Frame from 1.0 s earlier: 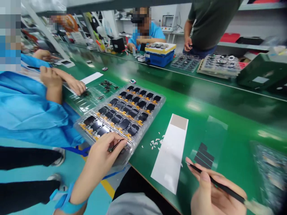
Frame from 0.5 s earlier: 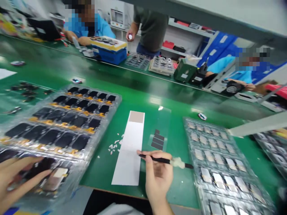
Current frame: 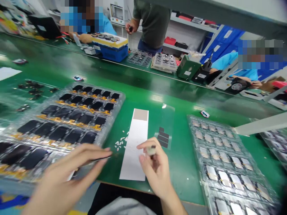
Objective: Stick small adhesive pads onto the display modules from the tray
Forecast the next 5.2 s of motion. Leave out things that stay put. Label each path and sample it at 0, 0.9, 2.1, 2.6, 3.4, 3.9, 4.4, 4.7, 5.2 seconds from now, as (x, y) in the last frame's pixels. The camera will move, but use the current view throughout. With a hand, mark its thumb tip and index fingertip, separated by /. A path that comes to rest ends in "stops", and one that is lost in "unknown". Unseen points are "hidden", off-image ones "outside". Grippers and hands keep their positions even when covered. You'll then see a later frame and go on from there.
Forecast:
black tweezers with taped handle: (151, 151) (129, 167) (153, 145) (151, 137) (160, 114) stops
display module with orange flex cable: hidden (124, 153) (127, 153) (109, 173) (144, 135) (146, 132) (147, 129) stops
right hand: (143, 154)/(140, 150) (135, 146)/(132, 147) (131, 149)/(133, 155) (138, 142)/(138, 147) (149, 114)/(154, 115) stops

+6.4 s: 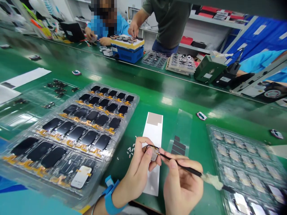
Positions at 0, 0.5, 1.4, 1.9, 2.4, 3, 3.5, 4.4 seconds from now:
black tweezers with taped handle: (194, 171) (194, 172) (197, 171) (182, 167) (176, 176) (168, 189) (164, 186) (168, 149)
display module with orange flex cable: (152, 153) (152, 153) (146, 160) (66, 166) stops
display module with orange flex cable: (53, 156) (53, 156) (53, 156) (53, 156) (54, 157) (149, 166) (148, 160) (145, 158)
left hand: (148, 145)/(152, 148) (148, 147)/(152, 148) (148, 163)/(146, 160) (70, 160)/(68, 159) (44, 161)/(58, 143) (153, 164)/(153, 167) (154, 158)/(156, 161) (150, 156)/(146, 162)
right hand: (173, 160)/(179, 164) (172, 161)/(179, 163) (181, 162)/(190, 165) (172, 166)/(169, 156) unknown

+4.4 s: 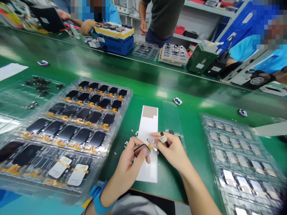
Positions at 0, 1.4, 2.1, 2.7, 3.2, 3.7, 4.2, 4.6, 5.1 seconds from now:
black tweezers with taped handle: (164, 139) (168, 147) (176, 147) (171, 110) (167, 111) (166, 110) (196, 140) (202, 155) (201, 153)
display module with orange flex cable: (142, 150) (143, 150) (145, 146) (150, 136) (150, 135) (150, 136) (153, 137) (159, 144) (160, 144)
clear film with black adhesive strips: (172, 124) (172, 124) (177, 137) (187, 156) stops
small grey adhesive pad: hidden hidden hidden (150, 115) (150, 115) (150, 115) (164, 134) (163, 141) (163, 141)
left hand: (146, 147)/(144, 153) (146, 149)/(145, 152) (146, 148)/(150, 144) (149, 138)/(154, 132) (149, 137)/(153, 132) (149, 137)/(153, 134) (153, 129)/(152, 130) (158, 136)/(160, 139) (158, 136)/(161, 140)
right hand: (154, 141)/(150, 138) (150, 147)/(150, 151) (174, 146)/(175, 138) (164, 104)/(159, 111) (157, 109)/(157, 107) (157, 108)/(157, 108) (177, 132)/(183, 133) (180, 146)/(186, 149) (180, 144)/(185, 148)

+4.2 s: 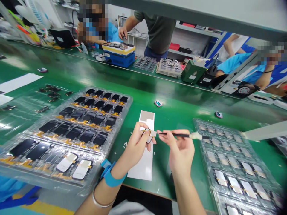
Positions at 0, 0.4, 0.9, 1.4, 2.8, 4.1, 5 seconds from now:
black tweezers with taped handle: (184, 136) (188, 148) (188, 147) (186, 146) (183, 148) (183, 149) (176, 140)
display module with orange flex cable: (149, 135) (154, 140) (154, 140) (151, 141) (47, 161) stops
display module with orange flex cable: (38, 150) (38, 150) (38, 150) (38, 150) hidden (34, 150) (150, 142)
small grey adhesive pad: (158, 132) (158, 139) (158, 139) (157, 140) hidden hidden hidden
left hand: (149, 129)/(149, 130) (153, 134)/(155, 136) (153, 134)/(156, 137) (156, 136)/(153, 137) (57, 145)/(60, 142) (39, 136)/(44, 136) (154, 144)/(153, 146)
right hand: (169, 130)/(174, 131) (171, 142)/(176, 144) (171, 141)/(176, 143) (171, 141)/(177, 143) (171, 139)/(167, 140) (170, 144)/(176, 145) (166, 138)/(165, 134)

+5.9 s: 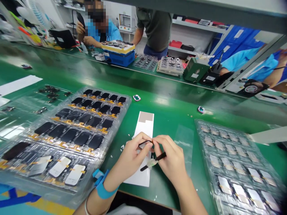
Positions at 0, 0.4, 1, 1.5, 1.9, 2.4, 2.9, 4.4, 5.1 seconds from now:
black tweezers with taped handle: (153, 162) (162, 136) (170, 139) (171, 142) (169, 126) (159, 115) (158, 116) (181, 147) (192, 152)
small grey adhesive pad: hidden hidden hidden hidden hidden (144, 121) (143, 121) (151, 146) hidden
left hand: (153, 143)/(153, 146) (149, 140)/(148, 144) (150, 144)/(150, 146) (150, 143)/(150, 147) (147, 139)/(147, 143) (144, 139)/(147, 138) (144, 140)/(147, 139) (146, 140)/(149, 144) (148, 145)/(144, 145)
right hand: (156, 143)/(152, 142) (153, 138)/(151, 138) (151, 142)/(152, 149) (151, 143)/(153, 149) (166, 122)/(159, 130) (151, 113)/(152, 115) (150, 114)/(151, 116) (169, 142)/(171, 144) (179, 144)/(182, 148)

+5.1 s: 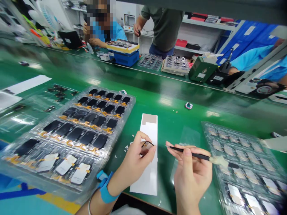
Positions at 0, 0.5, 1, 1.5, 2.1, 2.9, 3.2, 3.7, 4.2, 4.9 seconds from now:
black tweezers with taped handle: (202, 157) (200, 157) (199, 158) (197, 158) (170, 135) (152, 161) (153, 162) (176, 142) (179, 145) (177, 149)
display module with orange flex cable: (146, 146) (25, 150) (40, 152) stops
display module with orange flex cable: (26, 147) (24, 147) (22, 148) (102, 161) (149, 141) (147, 145) (148, 147) (149, 148) stops
left hand: (154, 147)/(149, 147) (42, 141)/(35, 147) (26, 148)/(28, 145) (110, 152)/(116, 153) (152, 139)/(153, 138) (152, 144)/(155, 146) (154, 146)/(155, 149) (155, 147)/(152, 149) stops

